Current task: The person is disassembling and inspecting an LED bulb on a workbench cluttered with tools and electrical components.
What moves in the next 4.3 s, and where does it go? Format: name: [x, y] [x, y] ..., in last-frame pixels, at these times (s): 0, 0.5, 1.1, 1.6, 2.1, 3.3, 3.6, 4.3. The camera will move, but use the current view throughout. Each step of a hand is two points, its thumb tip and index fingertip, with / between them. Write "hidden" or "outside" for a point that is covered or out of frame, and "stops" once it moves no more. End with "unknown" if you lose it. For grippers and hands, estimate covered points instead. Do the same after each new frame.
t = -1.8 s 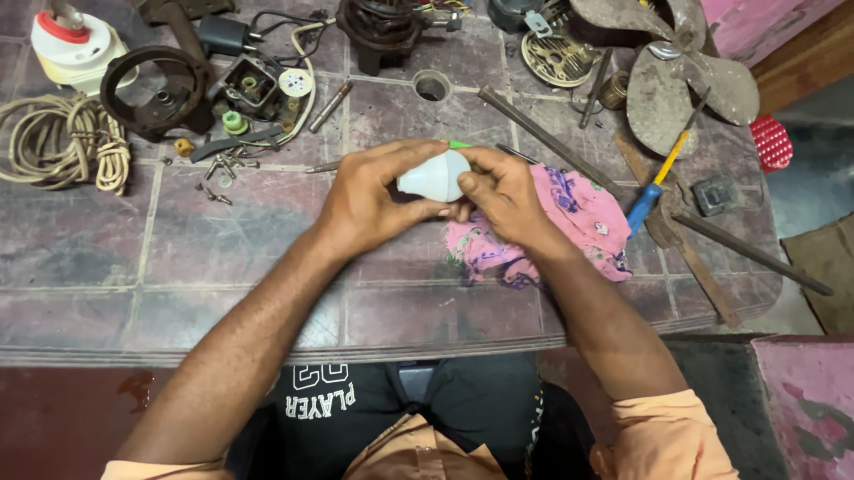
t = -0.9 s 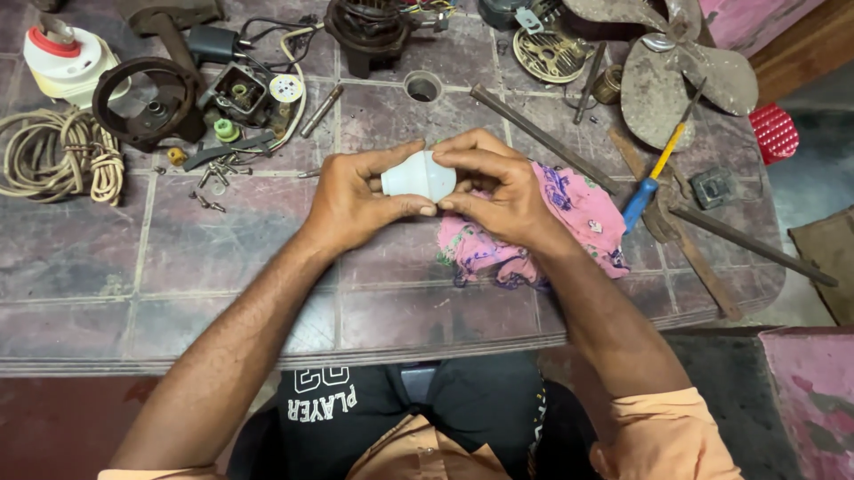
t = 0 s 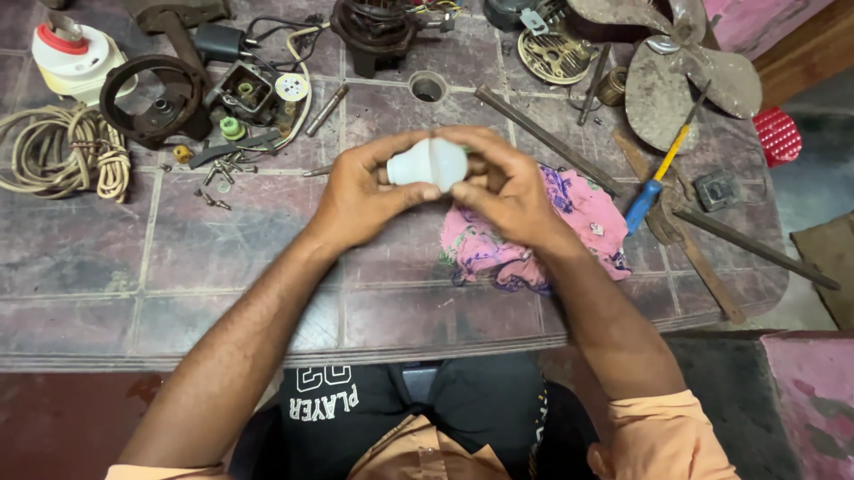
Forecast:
white LED bulb body: [408, 165] [408, 158] [409, 160] [416, 175] [428, 178] [415, 162] [414, 163] [395, 186]
left hand: [433, 195]/[427, 139] [423, 180]/[426, 133] [423, 185]/[424, 136] [432, 198]/[426, 140] [448, 208]/[441, 155] [425, 177]/[428, 138] [428, 182]/[425, 140] [436, 190]/[417, 188]
right hand: [454, 185]/[445, 134] [449, 191]/[446, 136] [445, 193]/[443, 138] [451, 179]/[442, 152] [456, 151]/[454, 142] [450, 192]/[453, 139] [449, 189]/[449, 134] [454, 179]/[436, 145]

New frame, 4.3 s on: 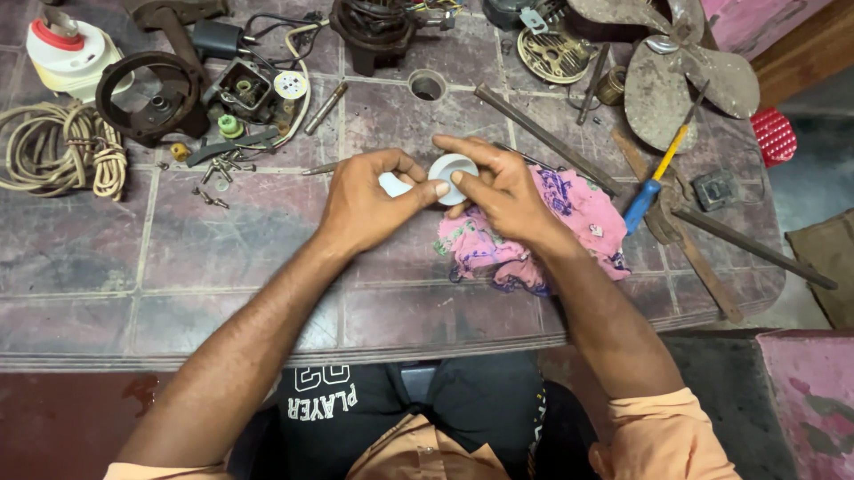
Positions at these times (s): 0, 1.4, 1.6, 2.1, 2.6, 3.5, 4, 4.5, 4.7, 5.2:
white LED bulb body: [395, 184] [415, 161] [412, 159] [409, 159] [415, 159] [415, 162] [415, 172] [418, 177] [413, 162] [415, 168]
white bulb diffuser dome: [452, 176] [475, 142] [463, 153] [457, 160] [453, 163] [452, 161] [453, 171] [452, 172] [447, 162] [442, 164]
left hand: [436, 188]/[417, 186] [425, 175]/[423, 134] [424, 176]/[422, 134] [430, 180]/[422, 131] [433, 187]/[424, 135] [433, 189]/[426, 134] [437, 201]/[427, 143] [439, 199]/[428, 140] [437, 184]/[433, 140] [411, 150]/[426, 157]
right hand: [455, 178]/[437, 143] [482, 170]/[483, 103] [467, 181]/[470, 111] [458, 189]/[456, 130] [454, 190]/[450, 137] [453, 189]/[449, 134] [453, 198]/[446, 141] [457, 175]/[441, 159] [466, 162]/[440, 154] [446, 192]/[443, 138]

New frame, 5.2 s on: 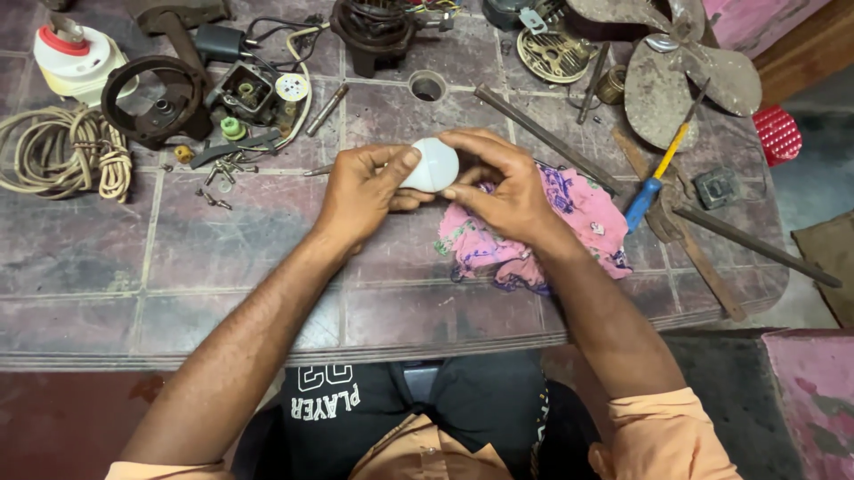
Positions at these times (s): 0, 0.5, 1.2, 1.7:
white LED bulb body: [415, 168] [416, 173] [421, 187] [419, 173]
left hand: [410, 150]/[426, 157] [436, 186]/[423, 148] [421, 165]/[431, 174] [412, 151]/[427, 166]
right hand: [446, 191]/[443, 138] [453, 182]/[447, 162] [445, 209]/[445, 153] [435, 202]/[437, 131]

